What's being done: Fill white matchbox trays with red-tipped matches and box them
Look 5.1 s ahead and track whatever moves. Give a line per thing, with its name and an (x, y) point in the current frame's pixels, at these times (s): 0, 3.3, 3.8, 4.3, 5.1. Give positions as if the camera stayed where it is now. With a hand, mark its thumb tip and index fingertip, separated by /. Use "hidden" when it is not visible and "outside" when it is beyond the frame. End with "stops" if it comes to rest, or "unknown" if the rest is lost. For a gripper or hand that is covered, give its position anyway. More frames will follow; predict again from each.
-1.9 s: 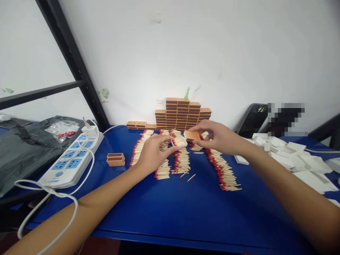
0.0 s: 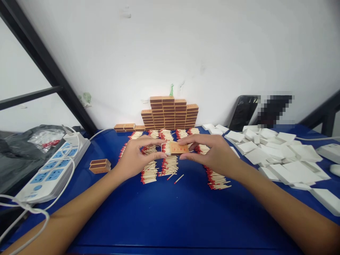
orange matchbox sleeve: (180, 148) hidden hidden (141, 125) (141, 125)
stack of orange matchbox sleeves: (147, 116) (146, 112) (147, 112) (111, 132) hidden
left hand: (167, 155)/(165, 143) (145, 120)/(149, 109) (146, 119)/(148, 109) (112, 140)/(114, 125) (150, 134)/(149, 135)

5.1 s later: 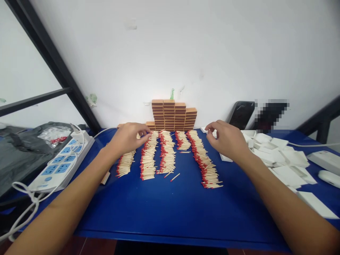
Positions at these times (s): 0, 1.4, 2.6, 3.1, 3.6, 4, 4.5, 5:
white matchbox tray: (226, 157) (168, 149) (167, 149) (173, 157) (167, 151) (167, 150) (168, 148) (166, 146)
red-tipped match: (175, 177) (175, 177) (175, 174) (174, 159) hidden hidden hidden hidden
left hand: (150, 136)/(150, 136) (166, 156)/(166, 146) (165, 157)/(164, 147) (173, 165)/(172, 156) (166, 158)/(165, 148) (165, 158)/(164, 148) stops
right hand: (210, 132)/(206, 132) (182, 163)/(181, 159) (175, 171)/(177, 174) (178, 159)/(178, 160) (175, 176)/(178, 177) (175, 171)/(177, 173) (168, 169)/(175, 169) (176, 166)/(178, 168)

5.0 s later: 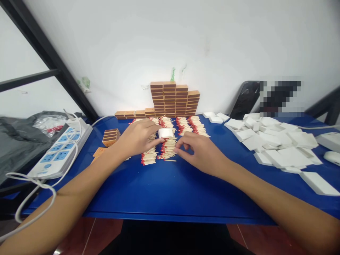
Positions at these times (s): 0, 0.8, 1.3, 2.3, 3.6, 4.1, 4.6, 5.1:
white matchbox tray: (166, 132) (170, 137) (172, 138) (174, 142) (166, 128) (168, 134) (175, 139) (174, 138)
small bunch of red-tipped matches: (171, 149) (173, 143) (174, 140) (175, 144) hidden hidden hidden hidden
small bunch of red-tipped matches: hidden hidden hidden hidden (164, 159) (175, 142) stops
left hand: (164, 140)/(162, 130) (168, 145)/(167, 133) (170, 146)/(170, 134) (174, 149)/(173, 137) (166, 135)/(163, 124) (168, 140)/(166, 130) (176, 147)/(176, 134) (175, 145)/(174, 133)
right hand: (177, 150)/(178, 152) (180, 144)/(182, 146) (186, 137)/(183, 137) (182, 140)/(181, 145) (170, 160)/(172, 162) (182, 140)/(183, 142) (184, 137)/(183, 139) (182, 139)/(180, 140)

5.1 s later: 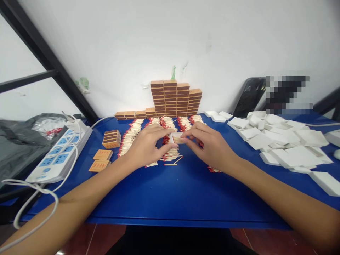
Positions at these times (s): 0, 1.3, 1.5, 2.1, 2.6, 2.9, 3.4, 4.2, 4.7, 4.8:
white matchbox tray: (177, 138) (171, 131) (171, 130) (171, 130) (171, 130) (172, 131) (173, 134) (178, 139) (174, 135) (173, 134)
pair of red-tipped matches: (171, 165) (171, 165) (171, 165) (168, 169) (167, 168) (168, 172) (170, 174) (179, 141) hidden hidden
left hand: (178, 145)/(176, 133) (171, 137)/(168, 126) (171, 137)/(168, 126) (170, 137)/(168, 126) (170, 137)/(168, 126) (170, 139)/(168, 127) (171, 141)/(171, 129) (176, 148)/(175, 136) (174, 143)/(171, 131) (171, 141)/(170, 130)
right hand: (185, 139)/(183, 140) (180, 154)/(181, 158) (180, 154)/(173, 157) (175, 165)/(176, 169) (171, 169)/(173, 170) (172, 169)/(176, 172) (175, 168)/(179, 170) (184, 142)/(186, 143) (182, 146)/(183, 148) (177, 156)/(178, 157)

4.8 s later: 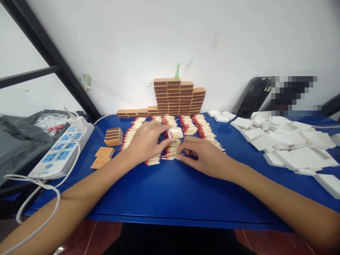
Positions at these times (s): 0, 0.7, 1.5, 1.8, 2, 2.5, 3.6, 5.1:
white matchbox tray: (175, 133) (178, 138) (175, 133) (175, 133) (175, 134) (175, 135) (178, 137) (181, 142)
small bunch of red-tipped matches: hidden hidden (173, 160) (173, 163) (172, 164) (167, 166) (179, 139) hidden
left hand: (174, 140)/(172, 129) (177, 145)/(176, 133) (174, 140)/(172, 129) (172, 140)/(171, 129) (172, 140)/(171, 129) (172, 140)/(171, 130) (178, 145)/(176, 133) (180, 150)/(180, 136)
right hand: (179, 156)/(180, 157) (188, 140)/(189, 142) (185, 154)/(187, 157) (181, 161)/(181, 164) (180, 163)/(180, 163) (176, 163)/(177, 166) (187, 138)/(186, 141) (188, 138)/(188, 141)

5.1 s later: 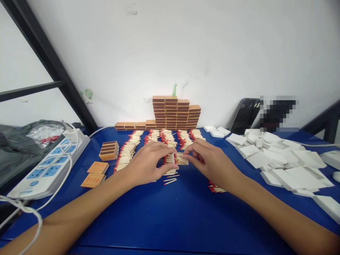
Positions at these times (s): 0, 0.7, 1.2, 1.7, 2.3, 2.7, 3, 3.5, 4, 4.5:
small bunch of red-tipped matches: (170, 181) (169, 183) (170, 182) (172, 183) (181, 159) (182, 161) hidden hidden hidden hidden
left hand: (178, 167)/(178, 152) (173, 160)/(172, 148) (174, 161)/(171, 148) (173, 161)/(171, 148) (179, 166)/(178, 153) stops
right hand: (186, 155)/(186, 157) (175, 183)/(175, 184) (177, 181)/(177, 181) (177, 180)/(178, 184) (185, 157)/(186, 159) (184, 157)/(186, 160) (184, 161)/(186, 160) (185, 159)/(188, 160) (186, 157)/(188, 157) (185, 158)/(186, 160)

